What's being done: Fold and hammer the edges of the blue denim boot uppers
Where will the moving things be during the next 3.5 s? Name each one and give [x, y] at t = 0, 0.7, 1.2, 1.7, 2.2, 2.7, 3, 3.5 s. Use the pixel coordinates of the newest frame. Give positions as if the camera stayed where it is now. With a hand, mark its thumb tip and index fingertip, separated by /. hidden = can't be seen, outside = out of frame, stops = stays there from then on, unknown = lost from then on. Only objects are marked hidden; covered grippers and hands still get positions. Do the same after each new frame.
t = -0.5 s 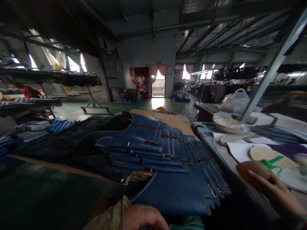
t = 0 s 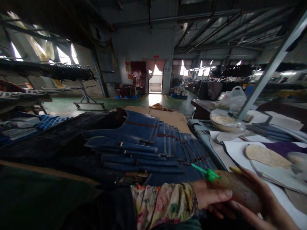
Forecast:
amber glue bottle with green nozzle: [233, 188] [217, 157] [193, 149] [189, 150] [188, 151] [187, 143] [188, 144] [188, 140]
left hand: [235, 196]/[245, 200] [188, 192]/[191, 188] [185, 196]/[189, 195] [185, 195]/[189, 195] [187, 195]/[188, 195] stops
right hand: [236, 202]/[240, 170] [216, 153]/[223, 144] [192, 153]/[195, 139] [188, 156]/[189, 142] [188, 157]/[189, 143] [187, 147]/[188, 135] [188, 148]/[189, 137] [188, 145]/[189, 134]

